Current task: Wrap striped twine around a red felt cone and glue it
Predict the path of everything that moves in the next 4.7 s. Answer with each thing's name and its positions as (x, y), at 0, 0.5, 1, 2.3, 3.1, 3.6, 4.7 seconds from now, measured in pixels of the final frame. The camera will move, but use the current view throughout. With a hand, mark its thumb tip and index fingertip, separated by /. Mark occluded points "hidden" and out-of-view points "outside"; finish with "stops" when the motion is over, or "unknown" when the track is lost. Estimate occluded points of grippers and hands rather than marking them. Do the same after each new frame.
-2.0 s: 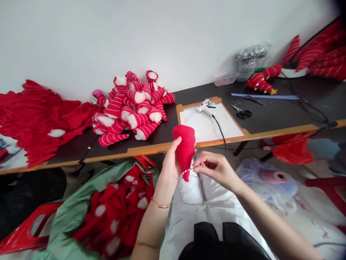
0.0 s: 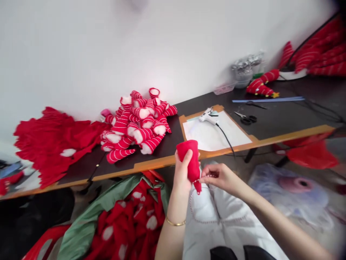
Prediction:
red felt cone: (191, 162) (193, 157) (191, 157) hidden (193, 154) (198, 151) (193, 158)
red and white striped twine: (200, 180) (202, 177) (200, 175) (200, 171) (204, 168) (206, 172) (203, 172)
left hand: (191, 147)/(184, 145) (183, 144)/(198, 145) (177, 146)/(194, 142) unknown
right hand: (196, 180)/(202, 182) (201, 173)/(206, 178) (201, 172)/(200, 177) (202, 167)/(205, 172) (201, 165)/(203, 167) (204, 164)/(205, 167) (202, 164)/(202, 166)

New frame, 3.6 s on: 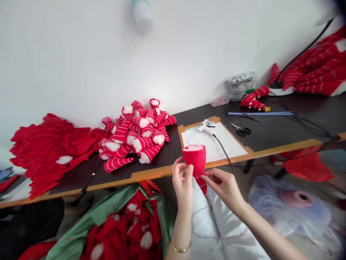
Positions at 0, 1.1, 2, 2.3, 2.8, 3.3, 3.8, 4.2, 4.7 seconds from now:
red felt cone: (196, 162) (191, 169) (194, 174) (195, 172) (194, 171) (191, 167) (193, 174) (194, 176) (198, 174)
red and white striped twine: (203, 184) (201, 183) (199, 185) (200, 183) (198, 180) (201, 180) (197, 176) (197, 176) (200, 174)
left hand: (190, 164)/(188, 168) (177, 172)/(161, 162) (192, 163)/(187, 158) (186, 159)/(197, 161) (182, 158)/(195, 158) (197, 167)/(181, 156) (186, 159)/(196, 162) (181, 158)/(199, 158) (183, 161)/(186, 158)

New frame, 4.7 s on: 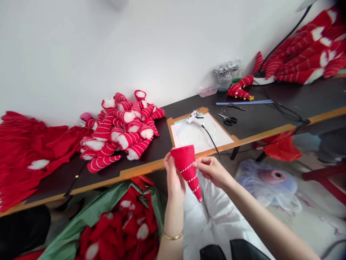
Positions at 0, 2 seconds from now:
red and white striped twine: (189, 168) (187, 175)

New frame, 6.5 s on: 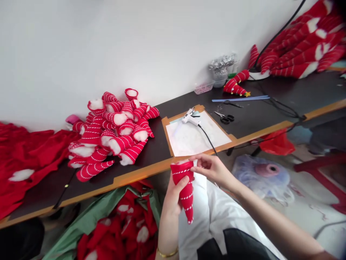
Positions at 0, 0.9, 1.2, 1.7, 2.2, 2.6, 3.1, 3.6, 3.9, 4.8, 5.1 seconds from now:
red felt cone: (184, 186) (193, 165) (192, 163) (192, 169) (188, 176) (185, 179) (180, 165) (183, 174) (186, 177) (174, 166) (176, 168)
red and white striped twine: (185, 181) (193, 162) (193, 160) (192, 166) (189, 175) (185, 169) (176, 178) (183, 173) (186, 175) (175, 177) (177, 177)
left hand: (187, 176)/(181, 166) (189, 184)/(186, 162) (200, 199)/(185, 162) (193, 185)/(185, 166) (183, 174)/(185, 170) (188, 176)/(181, 169) (184, 177)/(170, 168) unknown
right hand: (190, 169)/(188, 163) (201, 146)/(202, 149) (202, 146)/(203, 149) (202, 149)/(203, 151) (198, 156)/(199, 157) (197, 160)/(198, 158) (182, 188)/(184, 192) (187, 171)/(188, 161) (188, 168)/(189, 165) (185, 188)/(184, 191) (186, 181)/(188, 183)

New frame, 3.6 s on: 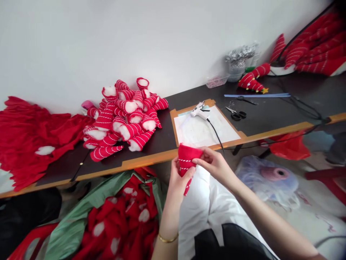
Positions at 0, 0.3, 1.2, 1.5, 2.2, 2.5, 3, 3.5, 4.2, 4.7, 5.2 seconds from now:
red felt cone: (188, 162) (190, 165) (179, 155) (181, 157) (190, 166) (193, 163) (198, 157) (196, 162) (192, 167) (188, 172) (191, 174)
red and white striped twine: (187, 162) (191, 163) (179, 164) (181, 164) (190, 167) (193, 164) (198, 158) (196, 164) (193, 171) (190, 168) (192, 171)
right hand: (192, 160)/(193, 151) (193, 157)/(194, 155) (188, 175)/(187, 178) (190, 169)/(191, 171) (197, 161)/(198, 155) (199, 156)/(202, 153) (205, 148)/(207, 149) (202, 155)/(204, 151) (195, 165)/(198, 161) (199, 164)/(197, 153) (196, 164)/(199, 160)

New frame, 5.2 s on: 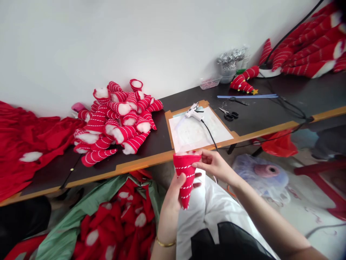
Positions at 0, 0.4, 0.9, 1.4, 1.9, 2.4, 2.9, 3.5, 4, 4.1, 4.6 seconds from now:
red felt cone: (186, 176) (182, 174) (191, 176) (185, 180) (192, 175) (188, 182) (192, 173) (194, 180) (192, 192) (191, 185) (193, 181)
red and white striped twine: (187, 173) (183, 169) (191, 174) (186, 178) (191, 173) (188, 180) (192, 174) (194, 180) (192, 191) (191, 185) (194, 182)
left hand: (185, 171)/(186, 163) (191, 172)/(179, 159) (194, 175)/(181, 158) (185, 172)/(185, 164) (197, 169)/(172, 156) (186, 171)/(179, 158) (184, 169)/(172, 156) (186, 170)/(184, 171) (176, 175)/(174, 176) (176, 170)/(174, 166) (191, 172)/(189, 169)
right hand: (191, 166)/(193, 161) (191, 169)/(188, 158) (190, 166)/(192, 167) (194, 162)/(193, 159) (189, 165)/(190, 166) (196, 161)/(193, 158) (193, 164)/(195, 166) (195, 168)/(193, 164) (196, 167)/(196, 166) (195, 166)/(198, 167) (190, 169)/(190, 169)

